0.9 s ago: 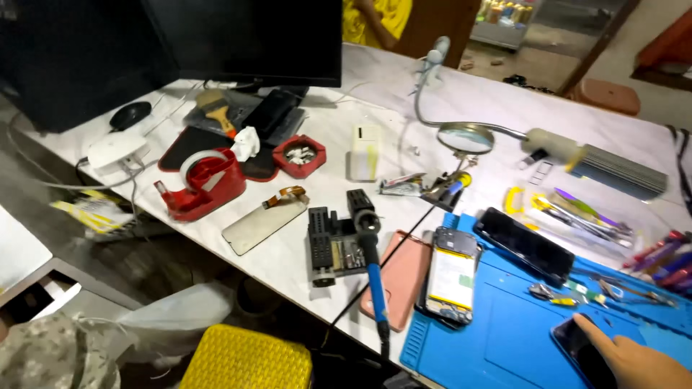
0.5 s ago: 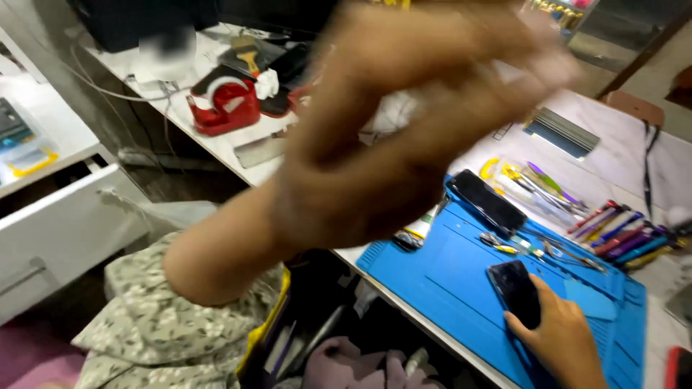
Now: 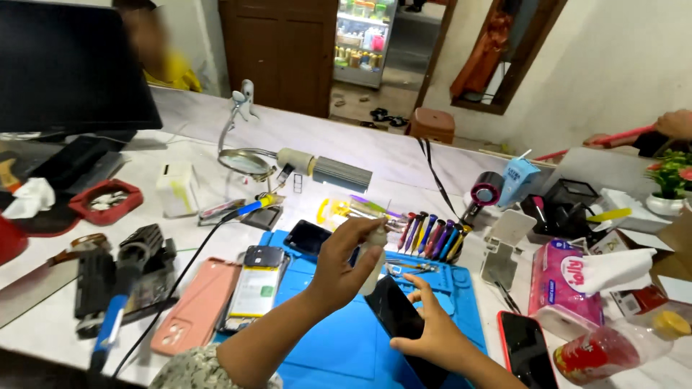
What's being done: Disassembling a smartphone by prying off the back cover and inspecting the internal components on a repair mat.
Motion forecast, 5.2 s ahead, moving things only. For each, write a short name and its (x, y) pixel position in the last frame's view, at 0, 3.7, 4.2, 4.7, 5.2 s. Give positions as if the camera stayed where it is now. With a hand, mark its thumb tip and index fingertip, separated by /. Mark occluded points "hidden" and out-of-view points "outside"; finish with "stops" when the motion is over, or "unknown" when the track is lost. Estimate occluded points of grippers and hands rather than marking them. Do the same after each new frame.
black smartphone with light blue frame: (402, 322) hidden (432, 294) stops
left hand: (379, 246)/(387, 220) (393, 244)/(395, 232) (382, 275)/(391, 263) stops

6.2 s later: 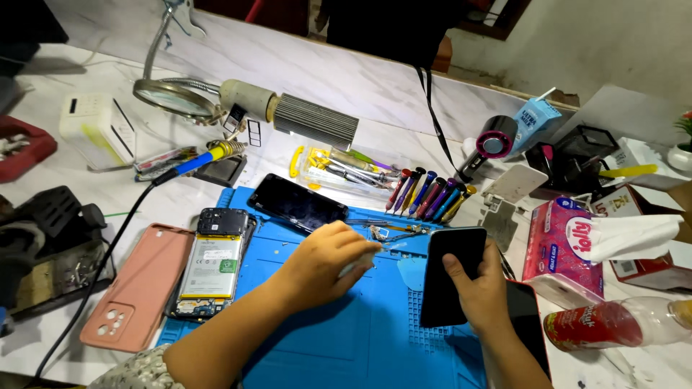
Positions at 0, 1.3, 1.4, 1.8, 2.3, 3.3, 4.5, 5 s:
black smartphone with light blue frame: (451, 277) (428, 299) (420, 300) (400, 305) (399, 302) (398, 303) (431, 294) (436, 302)
small translucent squeeze bottle: (353, 266) (278, 151) stops
left hand: (368, 261)/(377, 244) (348, 203)/(319, 160) (382, 244)/(385, 209) (375, 268)/(372, 251) (373, 268)/(374, 249) (372, 264)/(369, 245) (361, 245)/(349, 220) (374, 267)/(369, 239)
right hand: (448, 255)/(462, 243) (428, 266)/(424, 248) (420, 269)/(418, 247) (399, 276)/(400, 268) (396, 271)/(403, 271) (400, 274)/(410, 274) (444, 265)/(447, 243) (446, 272)/(446, 253)

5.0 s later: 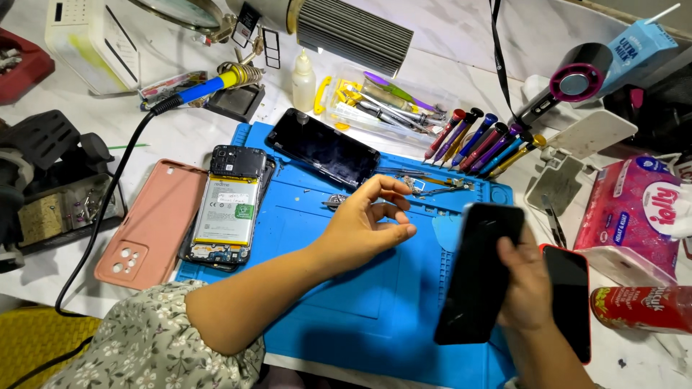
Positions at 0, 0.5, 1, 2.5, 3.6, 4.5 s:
black smartphone with light blue frame: (479, 273) (462, 279) (447, 284) (440, 290) (436, 297) (432, 293)
left hand: (412, 231)/(409, 198) (420, 245)/(415, 205) (415, 250)/(411, 205) (409, 244)/(414, 217) (396, 244)/(394, 228) (390, 250)/(387, 241)
right hand: (498, 242)/(498, 219) (484, 245)/(484, 218) (466, 249)/(467, 226) (452, 252)/(447, 229) (450, 283)/(464, 270) (448, 275)/(454, 258)

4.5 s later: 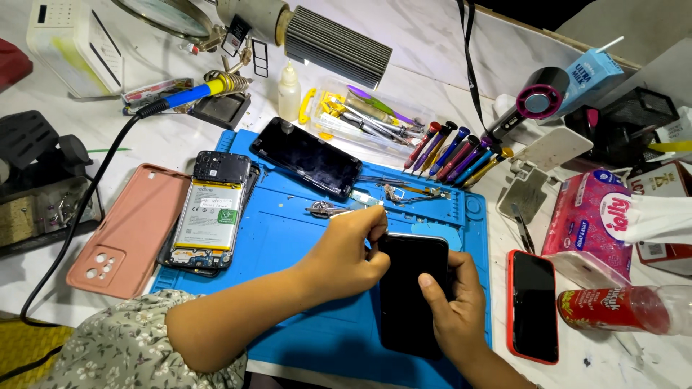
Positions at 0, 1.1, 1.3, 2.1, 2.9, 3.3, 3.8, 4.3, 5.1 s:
black smartphone with light blue frame: (412, 294) (422, 285) (423, 285) (449, 265) (431, 270) (426, 281) (408, 289) stops
left hand: (373, 253)/(369, 243) (384, 234)/(390, 232) (384, 233)/(391, 232) (370, 232)/(380, 229) (380, 224)/(383, 220) (401, 253)/(399, 245) (392, 253)/(393, 247) (388, 254)/(396, 251) (395, 257)/(398, 252)
right hand: (427, 277)/(432, 261) (436, 256)/(440, 246) (435, 254)/(438, 244) (465, 237)/(470, 234) (451, 241)/(447, 229) (445, 255)/(448, 247) (413, 303)/(429, 262) (422, 300)/(433, 269) (421, 286)/(438, 264)

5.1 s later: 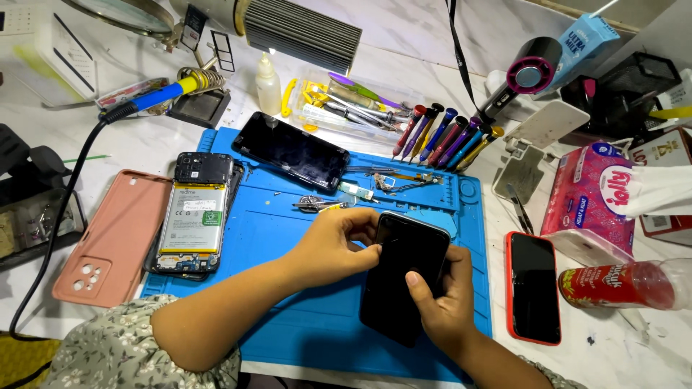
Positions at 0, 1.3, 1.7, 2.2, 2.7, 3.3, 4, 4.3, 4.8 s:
black smartphone with light blue frame: (403, 278) (402, 279) (403, 280) (403, 282) (403, 281) (400, 283) (409, 276) (412, 272) (423, 264)
left hand: (384, 250)/(386, 245) (379, 260)/(382, 253) (380, 259)/(381, 255) (367, 258)/(373, 256) (384, 256)/(381, 256) (363, 252)/(363, 255) (389, 249)/(378, 229) (383, 242)/(361, 234) (387, 238)/(377, 222)
right hand: (414, 277)/(431, 254) (412, 279)/(429, 257) (412, 281)/(429, 260) (411, 282)/(428, 262) (413, 280)/(429, 259) (410, 282)/(427, 261) (419, 276)/(440, 254) (424, 270)/(442, 248) (444, 254)/(453, 233)

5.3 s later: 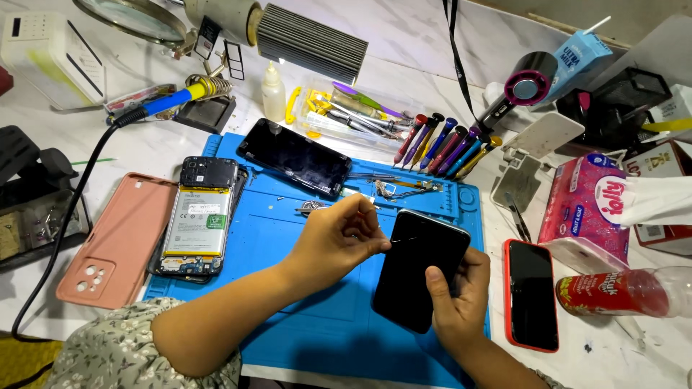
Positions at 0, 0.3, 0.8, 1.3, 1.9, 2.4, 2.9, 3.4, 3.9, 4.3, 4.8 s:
black smartphone with light blue frame: (421, 271) (421, 288) (441, 264) (437, 262) (450, 260) (450, 271) (447, 270) (446, 269) (451, 268) (450, 267) (445, 257)
left hand: (391, 248)/(372, 232) (396, 256)/(367, 246) (389, 244)/(380, 229) (399, 268)/(395, 251) (397, 279)/(402, 246) (393, 282)/(399, 252) (384, 272)/(391, 259) (391, 284)/(401, 251) (392, 280)/(410, 240) (401, 277)/(409, 235) (397, 260)/(383, 248)
right hand: (434, 271)/(450, 251) (435, 250)/(421, 235) (455, 250)/(443, 228) (439, 252)/(465, 226) (443, 254)/(484, 230) (432, 276)/(493, 257) (432, 272)/(485, 251) (430, 272)/(483, 251) (436, 268)/(484, 253) (439, 264)/(487, 246) (457, 251)/(477, 219)

